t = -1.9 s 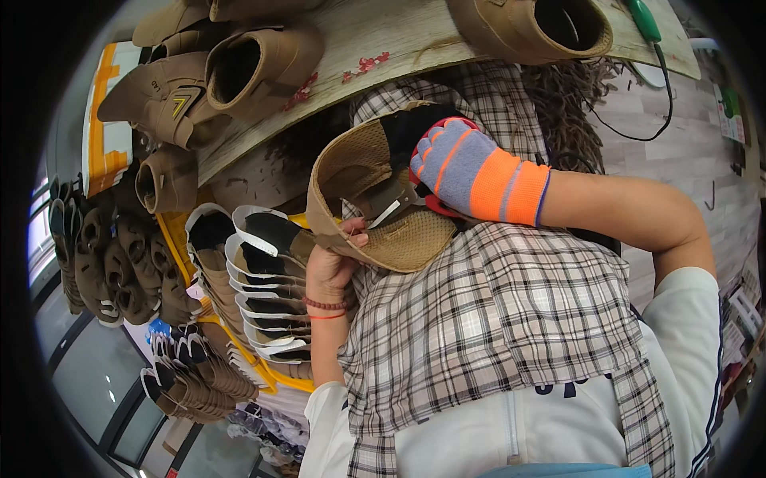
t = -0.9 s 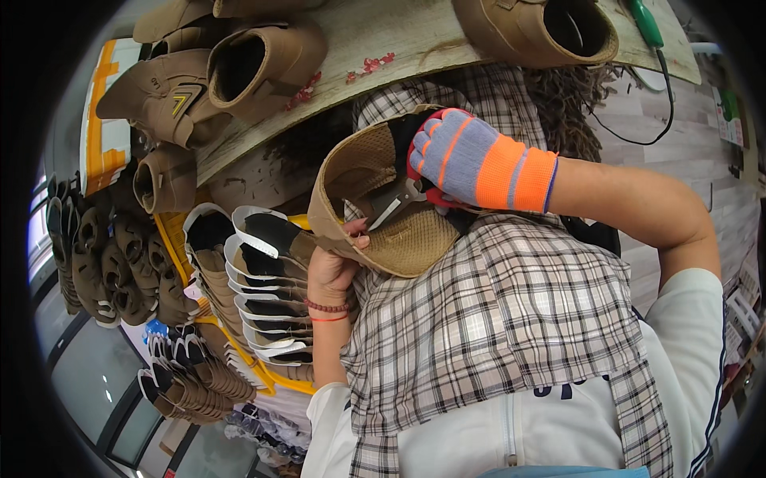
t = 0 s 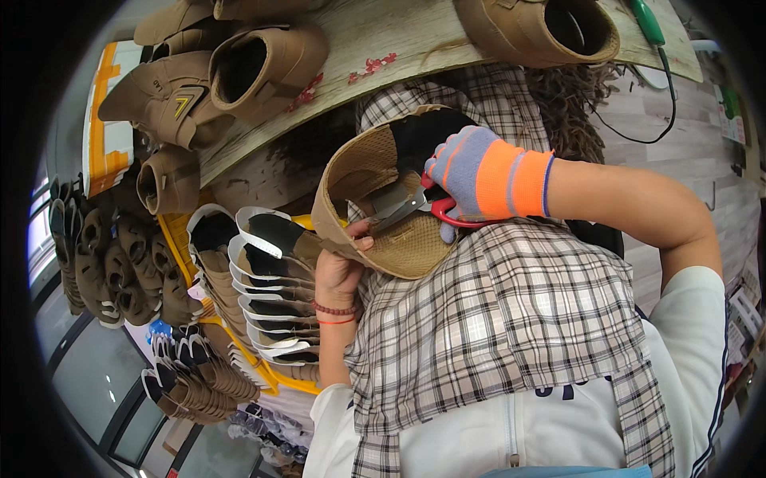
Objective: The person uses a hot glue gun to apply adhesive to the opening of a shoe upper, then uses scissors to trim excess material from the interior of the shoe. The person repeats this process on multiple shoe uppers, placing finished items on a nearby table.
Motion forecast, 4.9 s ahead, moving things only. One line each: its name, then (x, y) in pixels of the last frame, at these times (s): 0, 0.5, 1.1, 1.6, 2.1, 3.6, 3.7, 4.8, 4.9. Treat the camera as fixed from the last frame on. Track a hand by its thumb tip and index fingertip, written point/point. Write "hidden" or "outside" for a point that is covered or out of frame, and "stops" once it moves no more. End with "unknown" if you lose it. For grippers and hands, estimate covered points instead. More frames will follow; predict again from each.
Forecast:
red-handled scissors: (421, 201) (428, 185) (419, 172) (417, 172) (415, 186) (473, 124) (468, 124) (547, 129) (541, 127)
tan shoe upper: (385, 195) (388, 193) (387, 195) (387, 200) (389, 197) (390, 157) (390, 159) outside outside
left hand: (368, 241)/(370, 221) (363, 233)/(363, 216) (324, 192)/(324, 169) (316, 195)/(323, 176) (315, 196)/(321, 176) (318, 182)/(317, 154) (319, 188)/(319, 159) outside outside
right hand: (450, 214)/(451, 176) (453, 215)/(475, 177) (420, 190)/(459, 191) (424, 189)/(464, 196) (409, 213)/(461, 194) (495, 133)/(500, 97) (494, 135)/(497, 99) (553, 145)/(559, 132) (551, 142)/(556, 128)

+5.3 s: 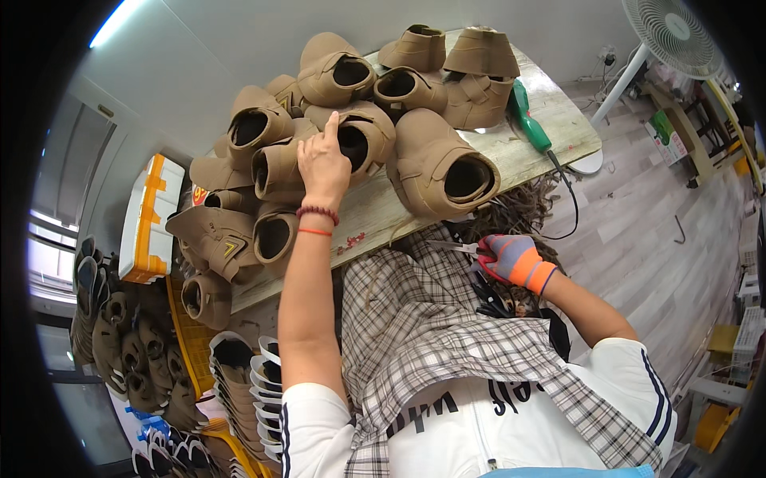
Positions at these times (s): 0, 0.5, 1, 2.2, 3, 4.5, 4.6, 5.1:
red-handled scissors: (473, 249) (473, 246) (422, 298) (409, 293) (408, 297) (401, 296) (401, 296) (416, 319)
tan shoe upper: (359, 139) (288, 169) (367, 338) (370, 326) (372, 323) (369, 331) (370, 331) (374, 326)
left hand: (332, 152)/(333, 114) (239, 175)/(247, 150) (341, 362)/(327, 365) (336, 340)/(343, 336) (337, 340)/(342, 333) (338, 331)/(342, 318) (339, 332)/(344, 318) (340, 356)/(340, 344)
right hand: (482, 260)/(484, 248) (468, 272)/(477, 246) (440, 302)/(431, 286) (426, 298)/(417, 282) (427, 298)/(418, 283) (419, 298)/(411, 281) (419, 297)/(411, 281) (431, 322)/(426, 303)

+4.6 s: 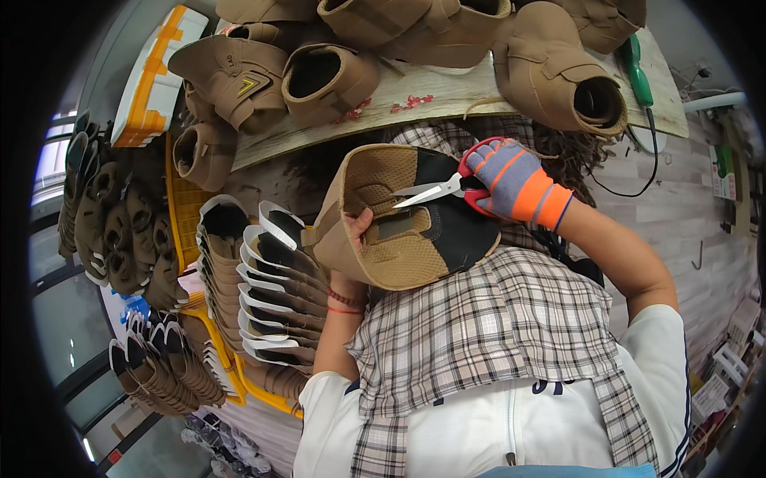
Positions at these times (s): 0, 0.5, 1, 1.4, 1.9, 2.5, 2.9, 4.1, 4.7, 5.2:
red-handled scissors: (455, 185) (462, 219) (457, 222) (454, 222) (458, 222) (464, 230) (462, 197) (422, 218) (460, 211) (454, 202)
left hand: (366, 211)/(374, 194) (355, 241)/(356, 226) (370, 251)/(357, 234) (370, 251)/(360, 241) (371, 256)/(364, 237) (368, 254)/(362, 232) (372, 253)/(370, 234) (372, 252)/(370, 234) (371, 257)/(370, 240) (353, 206)/(349, 183)
right hand: (475, 193)/(472, 171) (480, 228)/(479, 203) (475, 227)/(476, 208) (477, 225)/(469, 207) (476, 229)/(474, 210) (485, 235)/(492, 219) (474, 212)/(475, 190) (445, 230)/(449, 209) (475, 245)/(488, 199) (452, 221)/(489, 227)

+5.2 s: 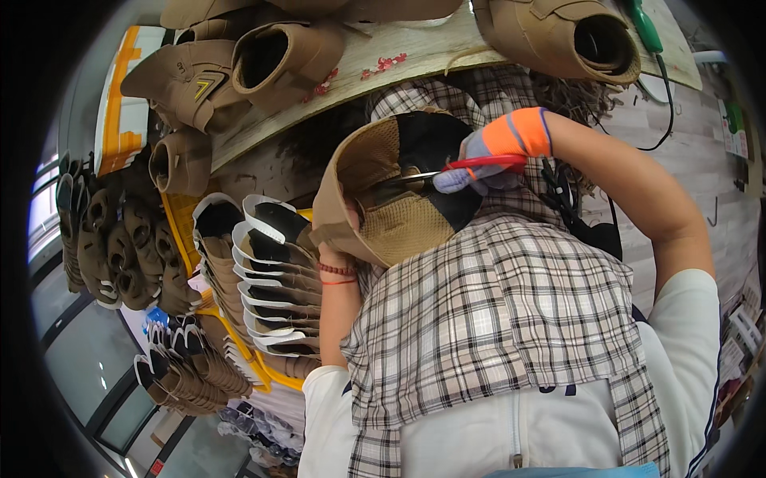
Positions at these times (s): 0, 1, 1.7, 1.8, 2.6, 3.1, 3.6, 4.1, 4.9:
red-handled scissors: (449, 168) (427, 163) (427, 162) (425, 161) (495, 181) (510, 168) (535, 170) (519, 179) (521, 173)
tan shoe upper: (395, 188) (394, 189) (392, 191) (393, 192) (389, 177) (393, 164) (360, 157) (553, 5) (561, 12)
left hand: (341, 185)/(334, 160) (333, 169)/(335, 149) (334, 171)/(334, 151) (336, 171)/(338, 149) (342, 170)/(336, 147) (347, 140)/(355, 121) (320, 144)/(318, 109) (612, 14)/(621, 10) unknown
right hand: (448, 190)/(492, 192) (408, 180)/(469, 195) (406, 177)/(470, 199) (405, 179)/(468, 198) (505, 206)/(505, 198) (505, 187)/(527, 201) (532, 200)/(533, 187) (518, 215)/(522, 184) (517, 206)/(529, 177)

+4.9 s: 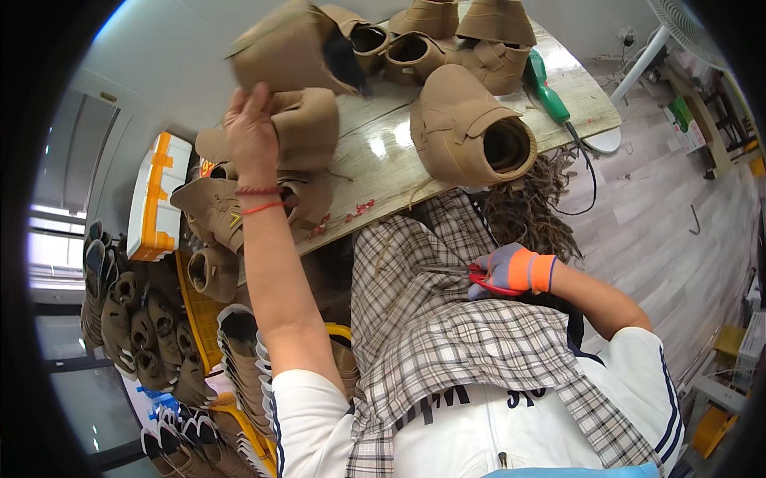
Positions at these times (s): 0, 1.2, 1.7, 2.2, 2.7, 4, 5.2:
red-handled scissors: (473, 272) (429, 254) (435, 254) (432, 248) (423, 255) (427, 293) (433, 294)
tan shoe upper: (293, 53) (385, 276) (385, 281) (387, 283) (387, 283) (388, 294) (388, 293)
left hand: (263, 90)/(261, 78) (348, 291)/(347, 282) (353, 289)/(349, 279) (353, 292)/(350, 280) (354, 292)/(351, 280) (367, 330)/(356, 322) (364, 331)/(362, 320)
right hand: (470, 298)/(484, 274) (443, 261)/(436, 244) (449, 262)/(445, 243) (445, 254)/(438, 237) (441, 255)/(432, 240) (445, 293)/(438, 279) (451, 292)/(455, 277)

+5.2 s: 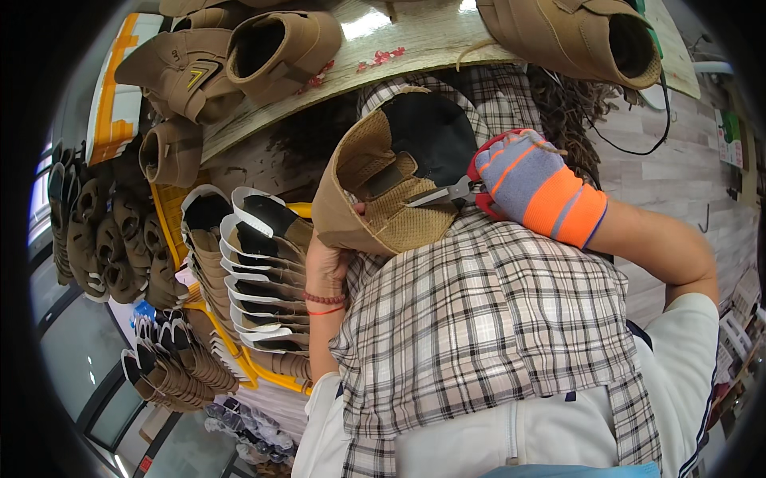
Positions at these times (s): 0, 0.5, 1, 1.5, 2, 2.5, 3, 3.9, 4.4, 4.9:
red-handled scissors: (461, 189) (469, 197) (431, 181) (408, 186) (417, 182) (419, 184) (421, 153) stops
left hand: (357, 222)/(355, 206) (353, 221)/(353, 205) (355, 225)/(360, 205) (351, 223)/(352, 208) (356, 224)/(358, 203) (357, 224)/(356, 202) (322, 173)/(327, 148) (322, 168)/(326, 149) (325, 165)/(326, 148) (319, 168)/(321, 155)
right hand: (486, 193)/(494, 173) (492, 201)/(501, 190) (465, 191)/(455, 164) (440, 182)/(445, 175) (451, 193)/(447, 166) (449, 198)/(457, 176) (400, 171)/(465, 186) stops

